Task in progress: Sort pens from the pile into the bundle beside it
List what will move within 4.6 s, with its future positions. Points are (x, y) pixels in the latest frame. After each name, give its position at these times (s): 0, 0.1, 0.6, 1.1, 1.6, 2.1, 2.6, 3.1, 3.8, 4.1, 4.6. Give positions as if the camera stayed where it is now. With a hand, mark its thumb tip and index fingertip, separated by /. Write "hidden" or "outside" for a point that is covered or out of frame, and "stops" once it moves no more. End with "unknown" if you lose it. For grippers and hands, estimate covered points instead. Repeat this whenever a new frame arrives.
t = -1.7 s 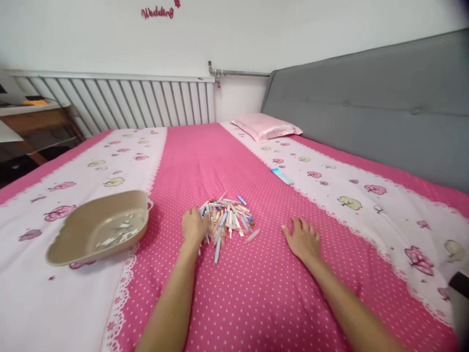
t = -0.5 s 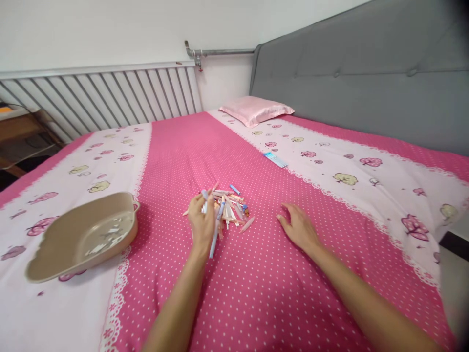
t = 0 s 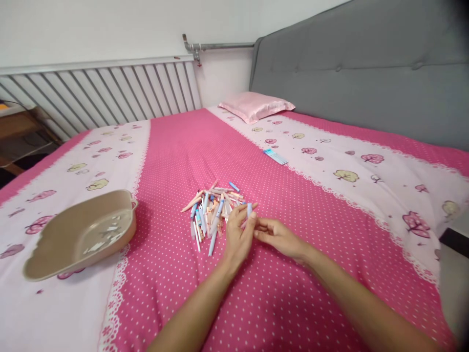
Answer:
pale blue pen barrel: (249, 211) (249, 212) (262, 213) (261, 213) (261, 213) (256, 215) (252, 221) stops
thin white pen refill: (197, 238) (197, 238) (197, 238) (202, 236) (203, 227) (197, 197) (214, 198) (221, 201) (229, 206) (232, 207) (240, 211)
left hand: (255, 214)/(258, 205) (255, 213)/(259, 206) (189, 228)/(196, 229) (196, 233)/(204, 234) (195, 222)/(205, 221) (205, 201)/(205, 194) (227, 201)/(224, 196) (233, 204)/(230, 199) (239, 207)/(235, 202) (243, 210)/(240, 204) (245, 212)/(240, 199)
right hand: (250, 232)/(242, 229) (251, 231)/(244, 231) (259, 224)/(264, 230) (259, 226)/(263, 230) (259, 226)/(263, 230) (258, 227)/(258, 227) (256, 231)/(254, 228) (255, 232)/(253, 230) (255, 232)/(253, 230) (255, 232)/(253, 230) (252, 233)/(249, 231)

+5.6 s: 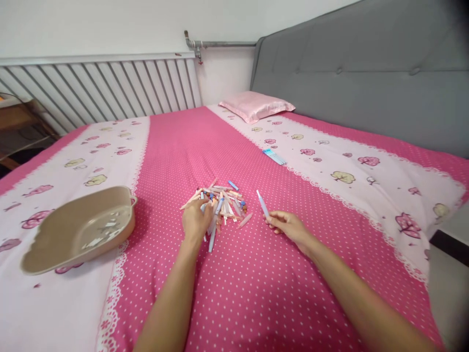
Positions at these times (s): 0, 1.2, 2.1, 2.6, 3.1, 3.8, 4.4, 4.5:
pale blue pen barrel: (265, 209) (266, 207) (264, 207) (256, 219) (253, 224) stops
thin white pen refill: (259, 197) (261, 194) (259, 196) (245, 207) (240, 216) (238, 220) hidden hidden
blue pen grip section: (233, 185) (241, 184) (221, 206) (218, 207) (222, 211) (225, 213) stops
left hand: (210, 203)/(210, 201) (242, 183)/(239, 179) (222, 209)/(218, 203) (215, 204)/(216, 204) (219, 206)/(219, 208) (223, 208)/(222, 212) (230, 214)/(228, 214) (230, 214)/(228, 214)
right hand: (266, 219)/(265, 218) (267, 217)/(266, 217) (266, 219)/(264, 218) (260, 227)/(258, 226) (258, 232)/(255, 230) stops

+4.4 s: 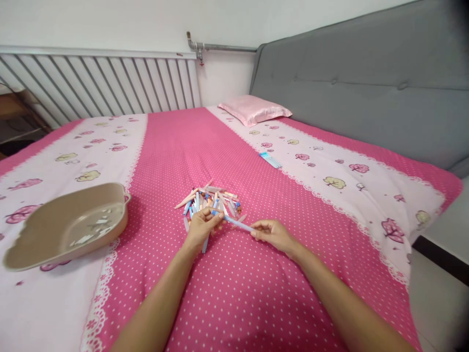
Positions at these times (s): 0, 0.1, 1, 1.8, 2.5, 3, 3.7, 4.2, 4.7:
blue pen grip section: (220, 215) (220, 215) (227, 227) (228, 227) (230, 225) (228, 227) stops
left hand: (225, 214)/(222, 214) (225, 214)/(223, 214) (234, 228)/(235, 229) (233, 228)/(233, 232) (234, 228)/(240, 224) (234, 226)/(235, 231) (235, 228)/(233, 236) (236, 229)/(235, 235) (237, 230)/(239, 231)
right hand: (250, 234)/(248, 232) (250, 233)/(248, 232) (257, 228)/(255, 223) (257, 227)/(255, 223) (256, 228)/(254, 224) (254, 229)/(252, 224) (254, 229)/(251, 223) (254, 225)/(253, 229) (257, 218)/(256, 236)

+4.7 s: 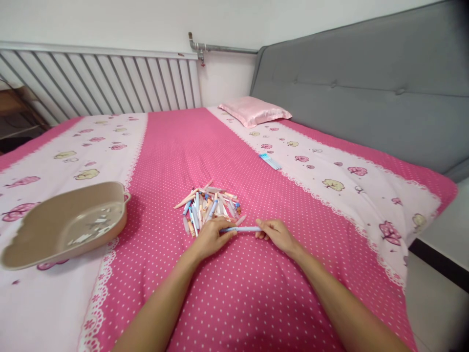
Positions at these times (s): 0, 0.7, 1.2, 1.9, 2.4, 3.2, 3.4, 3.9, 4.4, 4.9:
blue pen grip section: (229, 230) (228, 228) (230, 227) (229, 228) (230, 229) (229, 229) (230, 229) (230, 222) (233, 219) (234, 220)
left hand: (237, 231)/(239, 232) (235, 227)/(234, 234) (236, 230)/(237, 231) (235, 229)/(234, 234) (236, 230)/(238, 230) (236, 231)/(236, 233) (236, 230)/(236, 235) (235, 229)/(234, 220) (230, 220)/(229, 218) (230, 220)/(231, 217)
right hand: (257, 219)/(256, 237) (255, 225)/(254, 225) (259, 217)/(258, 235) (254, 227)/(251, 227) (255, 224)/(256, 233) (252, 232)/(250, 227) (253, 230)/(251, 229) (256, 225)/(255, 223) (258, 223)/(257, 221) (254, 230)/(251, 225)

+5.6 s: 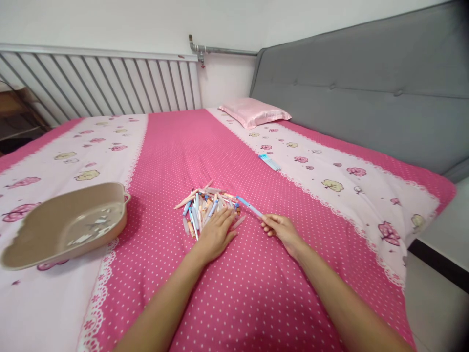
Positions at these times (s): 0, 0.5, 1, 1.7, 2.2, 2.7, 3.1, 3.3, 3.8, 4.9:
pale blue pen barrel: (257, 212) (260, 209) (260, 209) (255, 217) (253, 220) (252, 220) (251, 221) stops
blue pen grip section: (244, 202) (248, 197) (248, 197) (240, 208) (237, 214) stops
small blue pen cap: (236, 206) (236, 206) (237, 205) (221, 207) (227, 211) stops
left hand: (238, 232)/(239, 216) (247, 216)/(243, 205) (248, 214)/(247, 212) (224, 211)/(218, 208) (226, 212)/(223, 208) (224, 211)/(219, 211) stops
right hand: (261, 217)/(261, 221) (263, 214)/(262, 217) (264, 215)/(262, 217) (261, 222)/(257, 220) (258, 226)/(255, 222) (258, 226)/(255, 222) (257, 226)/(254, 223) (257, 226)/(254, 223) (256, 227)/(253, 224) (253, 229)/(251, 225)

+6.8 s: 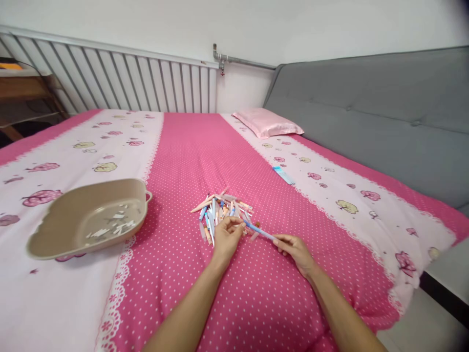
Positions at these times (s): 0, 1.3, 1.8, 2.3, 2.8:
left hand: (248, 224)/(242, 223) (248, 224)/(244, 223) (248, 224)/(243, 223) (248, 223)/(243, 222) (267, 233)/(262, 229)

